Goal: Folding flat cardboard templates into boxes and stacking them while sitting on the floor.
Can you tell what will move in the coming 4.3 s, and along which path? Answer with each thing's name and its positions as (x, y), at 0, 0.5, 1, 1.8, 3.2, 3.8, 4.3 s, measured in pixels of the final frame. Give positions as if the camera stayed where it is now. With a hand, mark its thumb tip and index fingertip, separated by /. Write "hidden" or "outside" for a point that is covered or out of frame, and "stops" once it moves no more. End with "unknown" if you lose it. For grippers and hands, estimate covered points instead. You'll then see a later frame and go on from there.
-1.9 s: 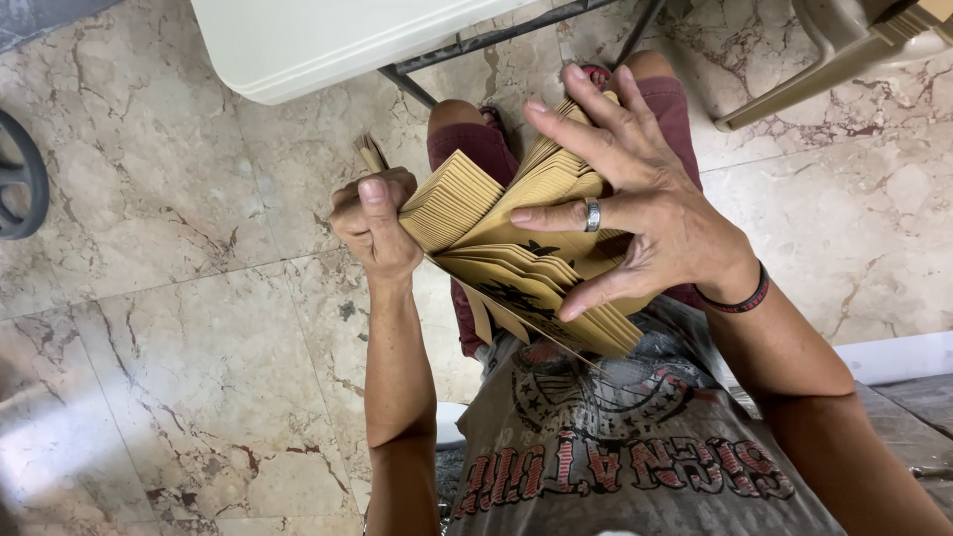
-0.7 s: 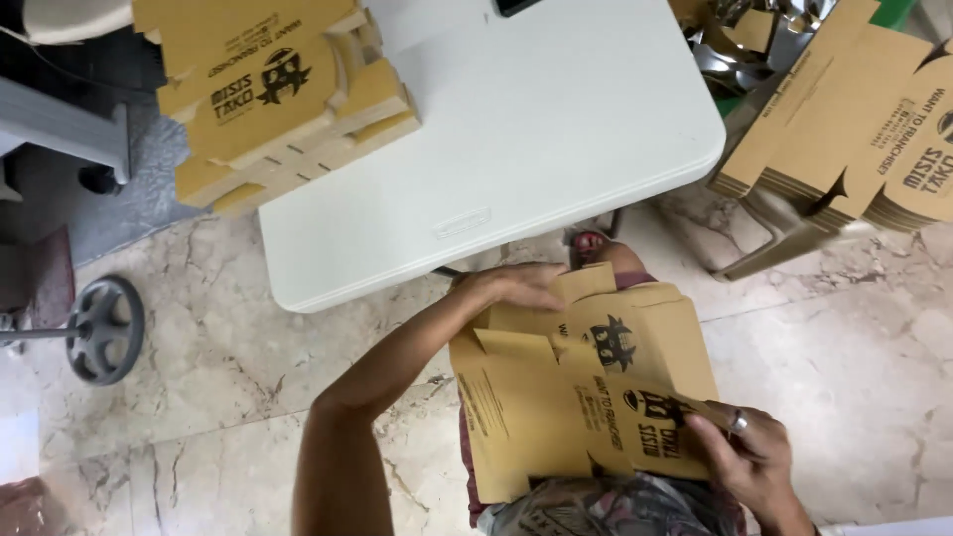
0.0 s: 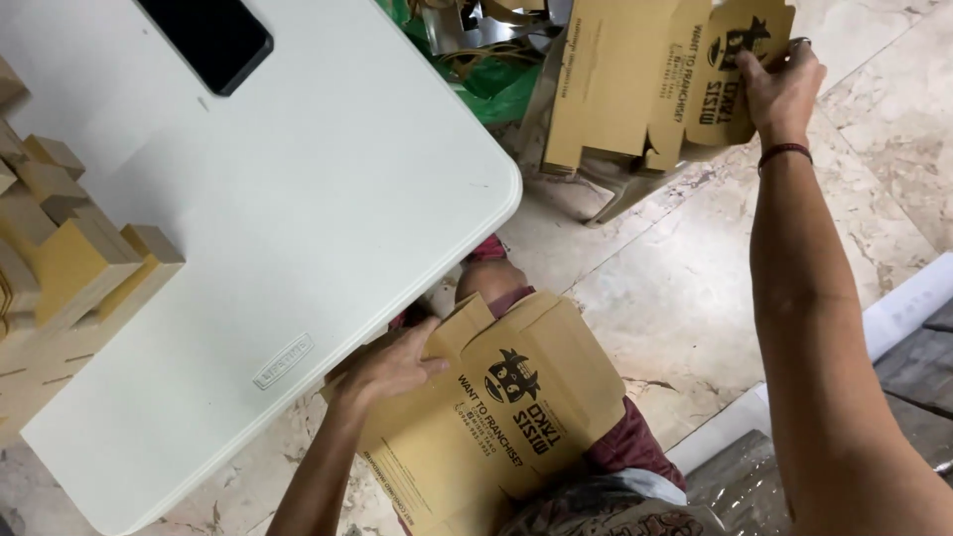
stack of printed cardboard templates: (476, 417) (462, 429) (451, 433) (103, 344) outside outside outside
flat printed cardboard template: (655, 74) (618, 79) stops
left hand: (422, 361)/(443, 324) (363, 399)/(335, 379) (353, 454)/(301, 432) (68, 480)/outside outside outside outside
right hand: (747, 56)/(772, 55) (532, 227)/(543, 194) (399, 361)/(414, 338) (292, 210)/(302, 194) outside (115, 210)/(79, 140) (133, 196)/(122, 165)

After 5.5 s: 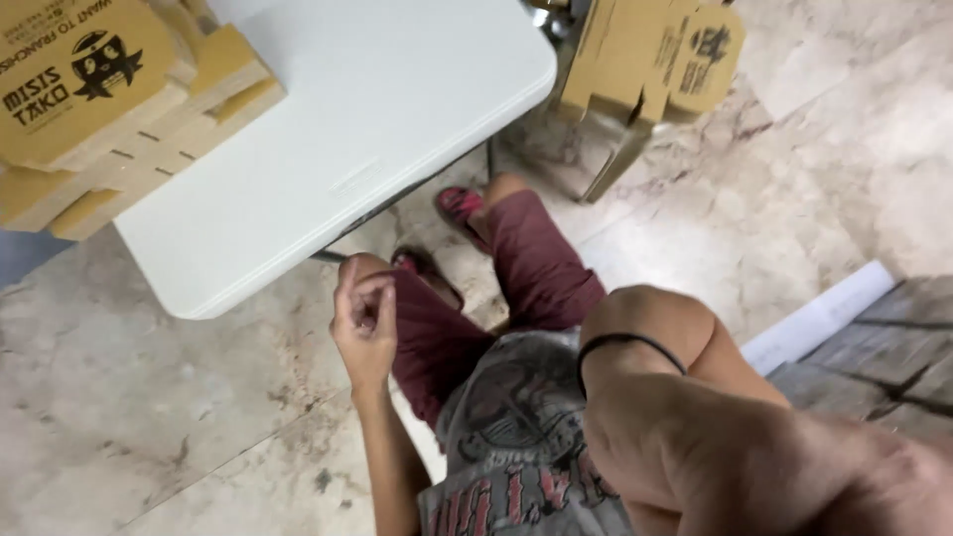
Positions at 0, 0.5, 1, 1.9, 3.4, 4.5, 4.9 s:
flat printed cardboard template: (648, 57) (648, 57) (648, 57) (698, 83) (720, 66) (706, 83) (707, 83)
left hand: (391, 288)/(353, 258) (441, 304)/(393, 252) (536, 210)/(529, 156) (607, 143)/(599, 119) (635, 134)/(625, 95) (621, 152)/(616, 114) (618, 152)/(617, 112)

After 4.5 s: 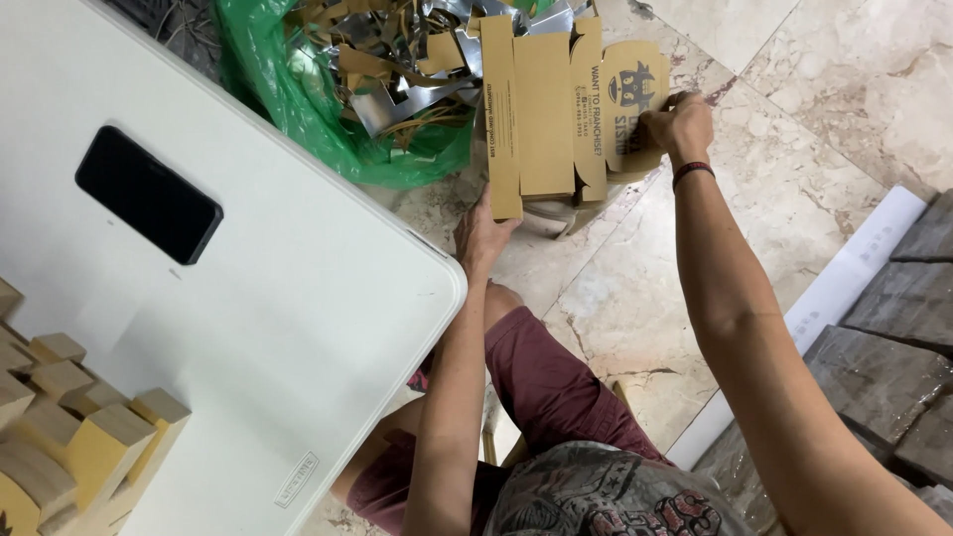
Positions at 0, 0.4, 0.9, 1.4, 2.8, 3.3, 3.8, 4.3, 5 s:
flat printed cardboard template: (566, 113) (568, 110) (568, 112) (568, 115) (639, 83) (596, 119) (561, 116) (619, 129) (647, 171)
left hand: (517, 222)/(493, 182) (515, 220)/(494, 181) (514, 220)/(494, 181) (515, 222)/(494, 196) (508, 220)/(482, 185) (500, 209)/(482, 185) (503, 191)/(481, 173) (524, 194)/(517, 176) (543, 175)/(547, 148)
right hand: (645, 119)/(665, 112) (646, 117)/(661, 111) (645, 118)/(660, 112) (646, 115)/(661, 114) (738, 90)/(751, 76) (700, 106)/(700, 97) (654, 118)/(659, 110) (729, 147)/(736, 156) (705, 227)/(707, 226)

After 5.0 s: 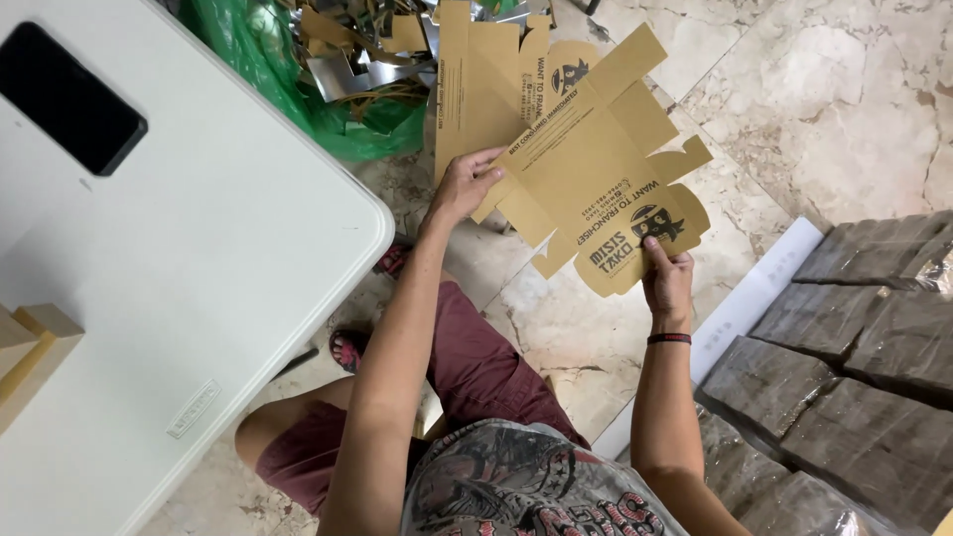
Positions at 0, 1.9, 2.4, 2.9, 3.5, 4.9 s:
bundle of printed cardboard templates: (503, 86) (507, 76) (514, 85) (524, 80) (530, 106) (586, 272)
left hand: (502, 172)/(507, 148) (472, 186)/(470, 150) (474, 188)/(472, 151) (483, 171)/(447, 125) (473, 155)/(463, 144) (522, 317)/(511, 337)

